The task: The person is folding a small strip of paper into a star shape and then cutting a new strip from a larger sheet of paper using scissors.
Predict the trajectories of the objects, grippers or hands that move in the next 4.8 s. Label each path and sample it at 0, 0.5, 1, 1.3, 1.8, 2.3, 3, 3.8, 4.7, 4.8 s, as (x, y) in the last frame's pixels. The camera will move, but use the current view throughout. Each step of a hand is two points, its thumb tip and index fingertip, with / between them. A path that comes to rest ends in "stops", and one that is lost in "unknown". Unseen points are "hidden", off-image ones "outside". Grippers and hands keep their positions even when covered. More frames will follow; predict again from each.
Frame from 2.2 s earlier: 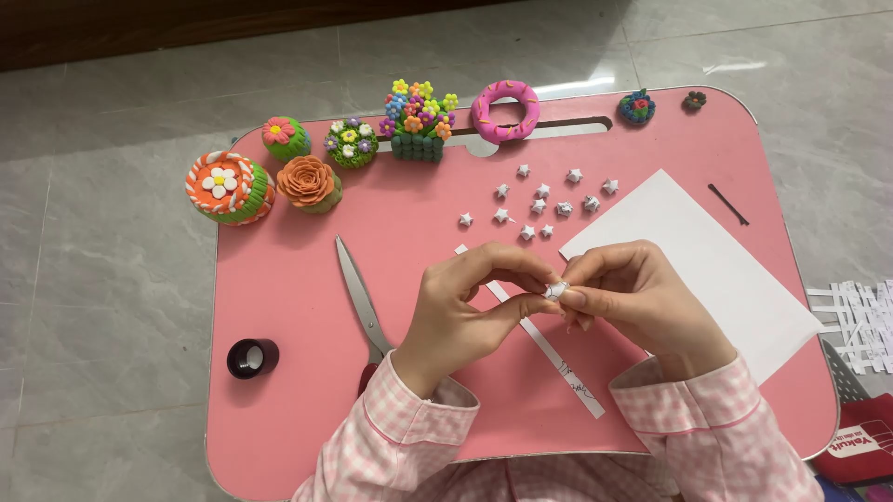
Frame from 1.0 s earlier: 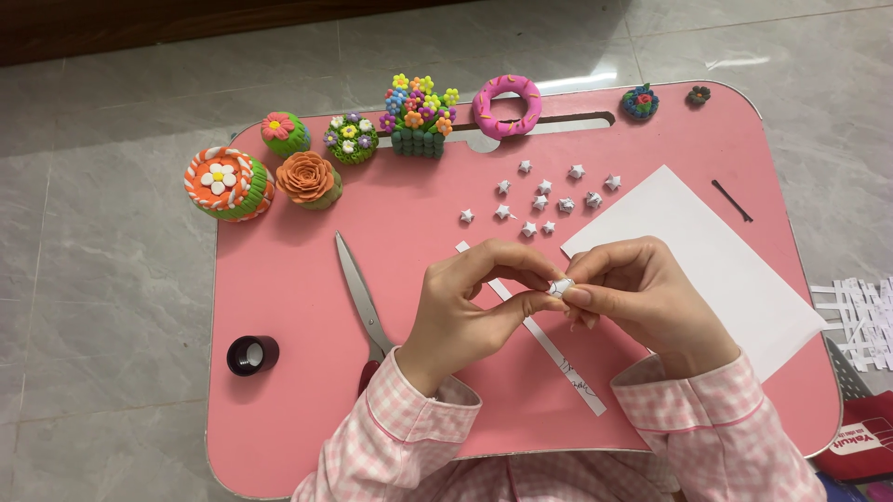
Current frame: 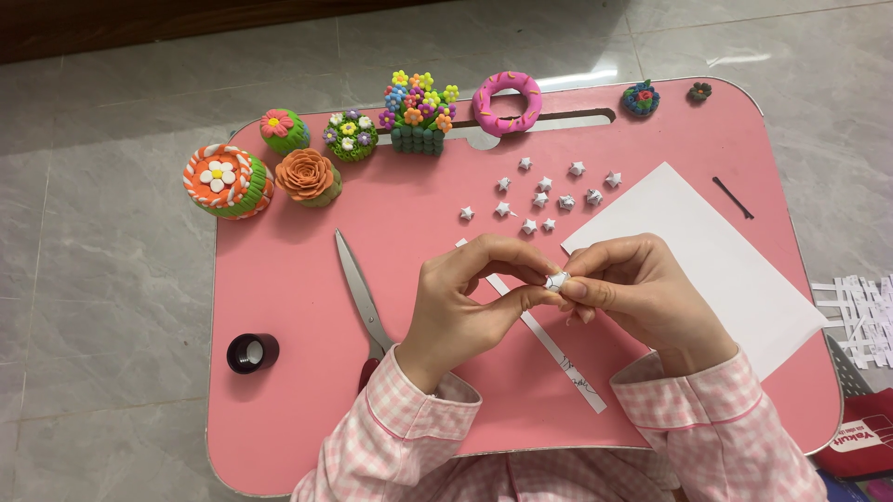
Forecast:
small white paper star: (557, 282) (555, 281) (557, 279) (555, 280) (559, 261) (555, 261) (544, 261) (544, 263) (546, 252) (547, 253)
left hand: (558, 291)/(546, 266) (550, 284)/(545, 265) (552, 281)/(545, 261) (550, 282)/(545, 265) (545, 272)/(552, 258) (542, 271)/(546, 251) (547, 281)/(539, 243) (548, 277)/(538, 246) (551, 267)/(531, 233) (547, 267)/(530, 236)
right hand: (568, 289)/(559, 283) (566, 289)/(561, 283) (576, 278)/(562, 281) (565, 286)/(561, 285) (566, 272)/(570, 268) (560, 264)/(563, 253) (562, 252)/(555, 242) (557, 248)/(547, 255) (564, 237)/(557, 243) (565, 239)/(557, 246)

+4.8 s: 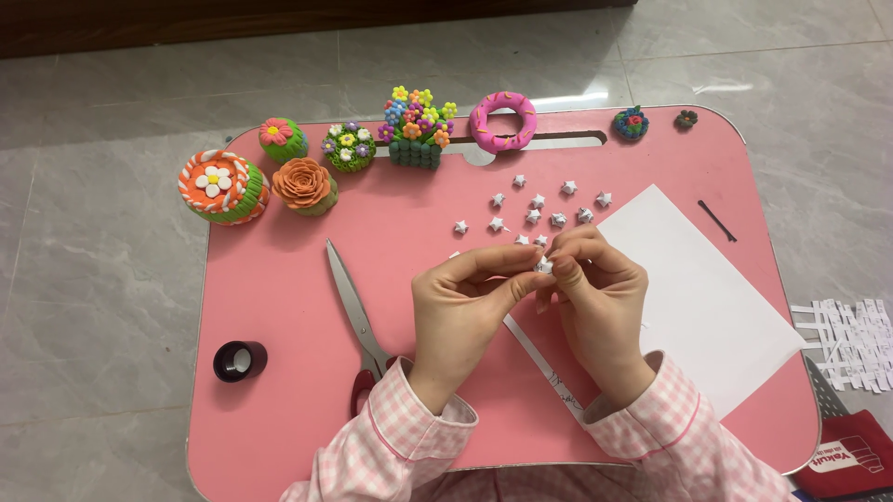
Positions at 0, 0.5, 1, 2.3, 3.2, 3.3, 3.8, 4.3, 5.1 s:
left hand: (544, 280)/(529, 249) (547, 277)/(530, 243) (543, 273)/(539, 244) (552, 278)/(543, 245) (545, 270)/(531, 228) (543, 268)/(530, 227) (548, 275)/(542, 246) (539, 261)/(511, 212) (520, 339)/(514, 320)
right hand: (562, 253)/(553, 259) (564, 248)/(552, 255) (557, 246)/(550, 251) (570, 244)/(559, 250) (566, 242)/(559, 247) (559, 245)/(554, 249) (557, 242)/(547, 255) (571, 218)/(581, 205) (632, 196)/(625, 183)

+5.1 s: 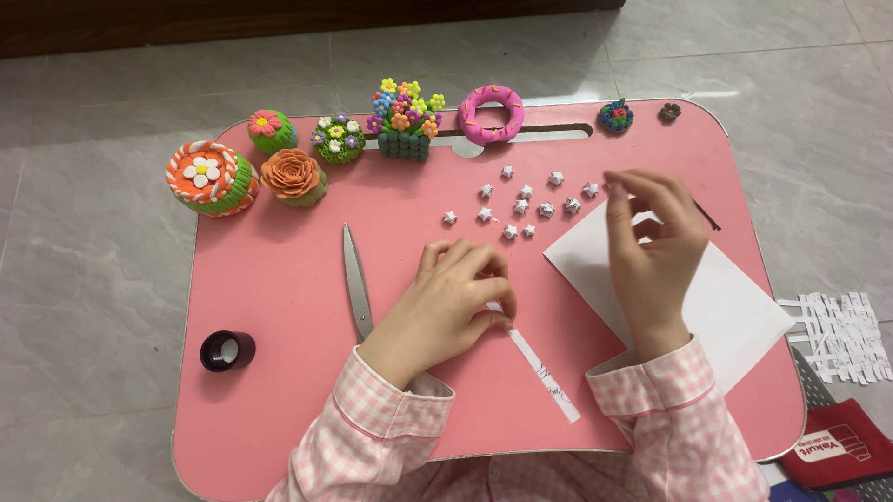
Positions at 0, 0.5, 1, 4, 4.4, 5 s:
white paper strip with scribbles: (511, 330) (508, 336) (545, 359) (454, 342) (520, 381) (475, 269)
left hand: (509, 326)/(503, 307) (516, 342)/(504, 324) (528, 345)/(517, 341) unknown
right hand: (619, 182)/(612, 170) (565, 213)/(550, 205) (567, 390)/(567, 371) (471, 336)/(460, 323) (508, 421)/(521, 427) (476, 333)/(474, 329)

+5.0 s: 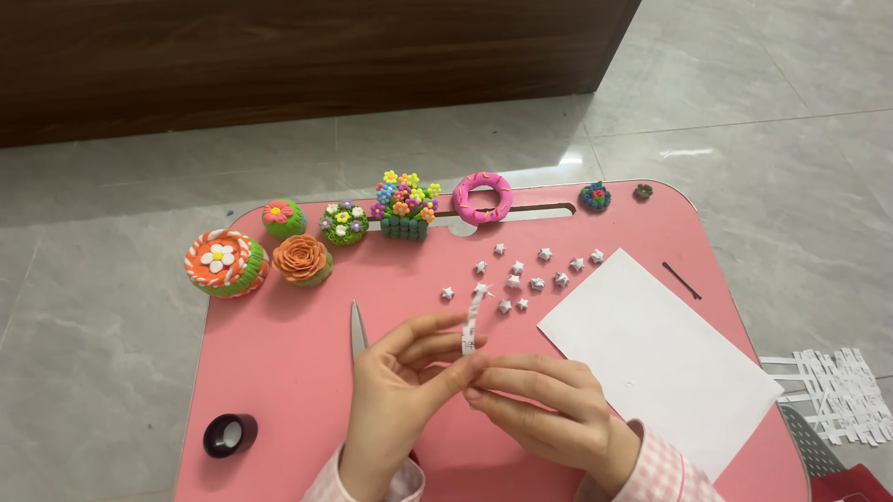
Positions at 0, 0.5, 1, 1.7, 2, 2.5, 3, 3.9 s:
white paper strip with scribbles: (469, 339) (473, 341) (468, 352) (476, 361) (476, 352) (480, 362) (479, 359) (473, 337)
left hand: (473, 369)/(465, 322) (449, 362)/(440, 334) (454, 362)/(448, 334) (471, 367)/(463, 352) (467, 361)/(459, 344) (472, 367)/(465, 343) (462, 359)/(463, 343) (458, 356)/(457, 342)
right hand: (472, 398)/(470, 394) (457, 389)/(462, 389) (492, 360)/(484, 353) (498, 358)/(489, 346) (487, 366)/(483, 349) (491, 358)/(486, 338) (486, 368)/(485, 336) (484, 349)/(485, 348)

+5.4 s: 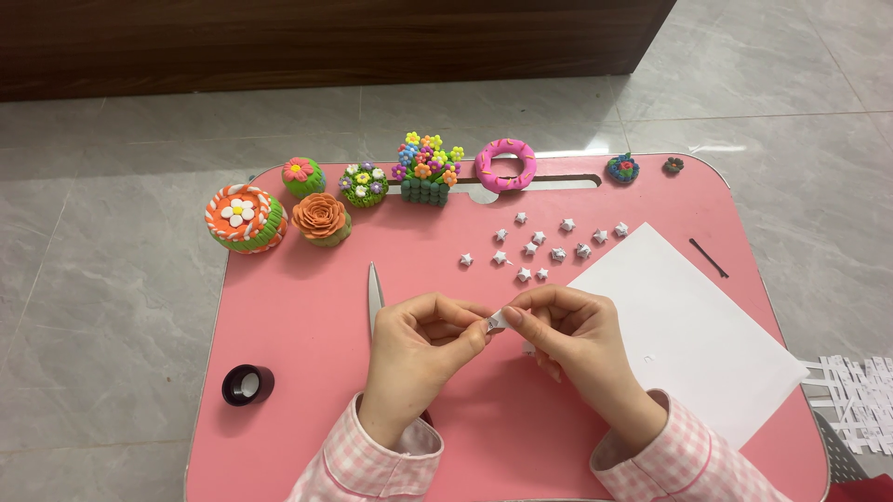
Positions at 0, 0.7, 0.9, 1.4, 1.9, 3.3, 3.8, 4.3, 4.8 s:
white paper strip with scribbles: (497, 321) (487, 317) (491, 316) (502, 314) hidden (505, 332) (511, 332) (503, 321) (505, 328)
left hand: (482, 335)/(478, 331) (493, 333)/(484, 301) (494, 327)/(491, 314) (489, 312)/(497, 300) (495, 331)/(492, 313) (495, 335)/(496, 322) (497, 341)/(493, 319) (490, 325)/(494, 315) (491, 329)/(499, 320)
right hand: (514, 318)/(509, 313) (510, 330)/(508, 324) (507, 332)/(506, 326) (518, 314)/(513, 309) (512, 322)/(509, 321) (521, 328)/(512, 330) (520, 337)/(523, 336) (524, 326)/(514, 323) (524, 331)/(516, 330)

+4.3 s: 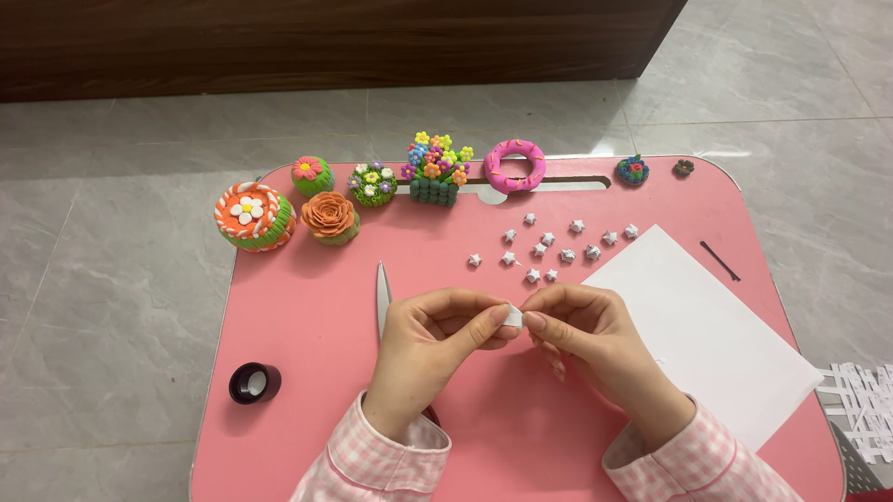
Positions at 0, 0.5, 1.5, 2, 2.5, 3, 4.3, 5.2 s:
white paper strip with scribbles: (512, 317) (514, 323) (523, 312) (523, 324) (528, 320) (509, 314) (517, 332) (518, 334)
right hand: (532, 321)/(523, 319) (532, 326)/(525, 325) (544, 386)/(543, 346) (563, 483)/(534, 436) (574, 432)/(572, 392) (525, 318)/(521, 320) (529, 336)/(516, 325) (525, 337)/(511, 334)

